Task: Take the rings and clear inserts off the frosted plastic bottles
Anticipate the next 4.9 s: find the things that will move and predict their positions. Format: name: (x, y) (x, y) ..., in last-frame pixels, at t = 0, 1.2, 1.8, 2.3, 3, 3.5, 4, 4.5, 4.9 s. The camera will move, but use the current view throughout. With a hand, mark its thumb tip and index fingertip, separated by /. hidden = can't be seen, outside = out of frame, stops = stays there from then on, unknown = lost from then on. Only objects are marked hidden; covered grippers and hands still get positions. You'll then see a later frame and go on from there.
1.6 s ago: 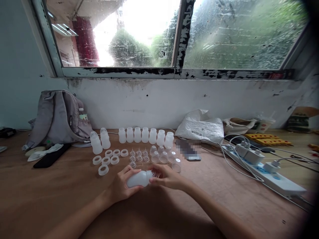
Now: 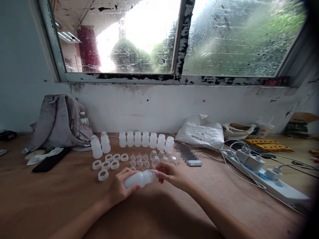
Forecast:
frosted baby bottle with ring and nipple: (137, 180) (140, 178) (130, 154) (115, 143) (115, 143) stops
clear dome cap: (151, 175) (140, 165) (129, 141) (115, 134) (114, 133) stops
white screw ring: (103, 175) (103, 175) (103, 175) (103, 175) (103, 175) (103, 175) (103, 175) (104, 174) (110, 175)
clear silicone nipple: (133, 170) (133, 170) (133, 170) (133, 170) (133, 170) (133, 170) (133, 170) (132, 169) (133, 178)
left hand: (140, 185)/(140, 173) (144, 189)/(138, 165) (130, 139)/(130, 137) (117, 131)/(114, 131) (115, 131)/(113, 130) (115, 133)/(113, 129) (116, 139)/(118, 134) (107, 177)/(103, 177) (109, 175)/(109, 176)
right hand: (156, 173)/(156, 173) (153, 169)/(149, 165) (152, 171)/(149, 170) (152, 172)/(148, 172) (152, 173)/(148, 173) (151, 174)/(148, 174) (150, 174)/(148, 174) (135, 170)/(136, 167) (136, 179)/(135, 176)

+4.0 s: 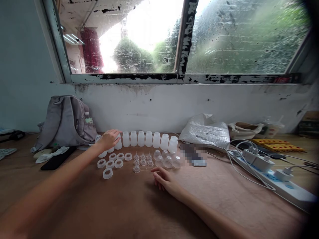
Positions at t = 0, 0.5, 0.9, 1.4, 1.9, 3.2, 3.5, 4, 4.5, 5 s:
white screw ring: (108, 173) (109, 173) (114, 173) (138, 171) (139, 177) (140, 183) (141, 182) (140, 178) (142, 175) (143, 176)
clear silicone nipple: (137, 169) (136, 168) (137, 177) (139, 178) (139, 177) (140, 177) (141, 179) (138, 176) (141, 175) (141, 176)
left hand: (120, 138)/(122, 134) (111, 176)/(108, 175) (114, 174)/(114, 175) (136, 176)/(138, 164) (139, 182)/(142, 172) (137, 173)/(138, 175) (141, 181)/(142, 178) (138, 171)/(139, 173) (141, 179)/(142, 175) (141, 182)/(142, 176)
right hand: (155, 173)/(152, 174) (140, 170)/(140, 166) (140, 178)/(139, 175) (147, 172)/(143, 171) (146, 174)/(142, 173) (147, 179)/(139, 174) (148, 176)/(141, 174) (144, 178)/(142, 176) (145, 176)/(143, 171) (145, 175)/(143, 171)

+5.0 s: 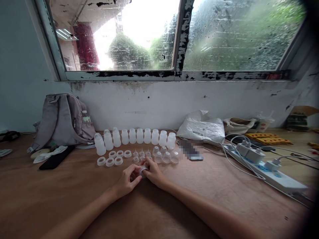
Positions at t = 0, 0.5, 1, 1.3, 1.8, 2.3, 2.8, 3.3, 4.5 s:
frosted baby bottle: (125, 137) (125, 137) (126, 137) (130, 149) (139, 166) (142, 170) (142, 171) (138, 166) (135, 167)
white screw ring: (143, 171) (148, 165) (148, 164) (148, 166) (148, 163) (141, 158) (142, 162) (144, 158) (147, 157)
clear silicone nipple: (142, 171) (147, 163) (147, 162) (149, 164) (145, 160) (141, 155) (141, 158) (145, 154) (152, 153)
left hand: (141, 177)/(142, 171) (132, 156)/(132, 154) (128, 133)/(127, 134) (129, 143)/(129, 141) (144, 171)/(137, 152) (148, 178)/(145, 162) (147, 179)/(146, 164) (143, 173)/(143, 163) (133, 158)/(142, 165)
right hand: (145, 171)/(143, 167) (145, 162)/(145, 163) (147, 162)/(146, 162) (147, 164)/(145, 161) (148, 161)/(144, 154) (144, 161)/(139, 151) (144, 167)/(140, 162) (149, 155)/(145, 144) (154, 149)/(155, 152)

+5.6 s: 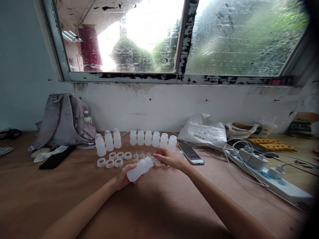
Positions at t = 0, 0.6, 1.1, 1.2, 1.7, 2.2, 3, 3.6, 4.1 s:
frosted baby bottle: (138, 171) (140, 175) (144, 174) (144, 174) (143, 173) (143, 174) (143, 172) (141, 168) (142, 167)
clear silicone nipple: (152, 159) (151, 158) (152, 155) (151, 156) (143, 159) (144, 159) (143, 157) (148, 154) (153, 158)
clear dome cap: hidden hidden hidden hidden hidden hidden (172, 153) (172, 153) (160, 151)
left hand: (136, 163)/(144, 168) (139, 167)/(146, 168) (146, 173)/(148, 169) (147, 174)/(148, 169) (149, 182)/(144, 161) (145, 160)/(146, 153) (148, 178)/(146, 168) (146, 173)/(144, 165) (145, 171)/(144, 163)
right hand: (152, 155)/(158, 159) (151, 163)/(146, 155) (150, 159)/(146, 156) (150, 160)/(146, 157) (145, 168)/(141, 158) (153, 153)/(149, 152) (171, 144)/(171, 144) (179, 148)/(180, 147) (161, 145)/(165, 151)

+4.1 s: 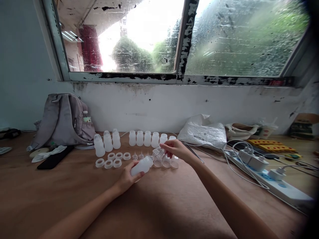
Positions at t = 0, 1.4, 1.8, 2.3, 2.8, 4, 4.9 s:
frosted baby bottle: (140, 168) (137, 175) (141, 173) (142, 174) (136, 163) (124, 139) (124, 139)
white screw ring: (149, 161) (147, 166) (148, 161) (142, 162) (135, 151) (124, 133) (124, 133)
clear silicone nipple: (152, 159) (151, 163) (150, 156) (143, 157) (135, 146) hidden (123, 129)
clear dome cap: (159, 152) (150, 163) (150, 156) (142, 157) (135, 146) (123, 130) (123, 130)
white screw ring: (117, 163) (117, 163) (117, 163) (117, 163) (117, 163) (117, 163) (123, 169)
left hand: (143, 172)/(142, 164) (141, 170)/(141, 172) (144, 175)/(144, 168) (145, 175)/(141, 156) (137, 146)/(140, 142) (126, 127)/(125, 122) (124, 171)/(123, 170)
right hand: (160, 146)/(163, 152) (152, 159)/(151, 159) (152, 154)/(148, 151) (152, 156)/(148, 158) (148, 163)/(148, 166) (148, 164)/(147, 167) (149, 169)/(145, 161)

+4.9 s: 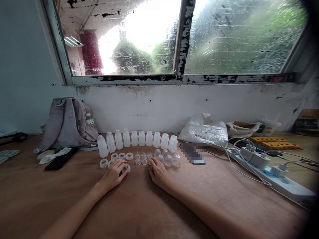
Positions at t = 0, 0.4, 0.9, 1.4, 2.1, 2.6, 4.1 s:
white screw ring: (126, 169) (131, 169) (138, 177) (137, 178) (137, 174) (141, 164) (125, 159)
clear silicone nipple: (150, 165) (138, 179) (138, 178) (137, 177) (136, 171) (140, 163) (127, 158)
left hand: (127, 170)/(127, 170) (130, 174)/(131, 169) (139, 184)/(139, 172) (139, 186)/(140, 169) (135, 169)/(136, 171) (138, 161)/(140, 161) (132, 158)/(130, 156)
right hand: (151, 168)/(148, 160) (147, 183)/(137, 178) (149, 179)/(144, 182) (149, 178)/(144, 182) (147, 176)/(140, 168) (144, 163)/(145, 163) (141, 152)/(139, 149)

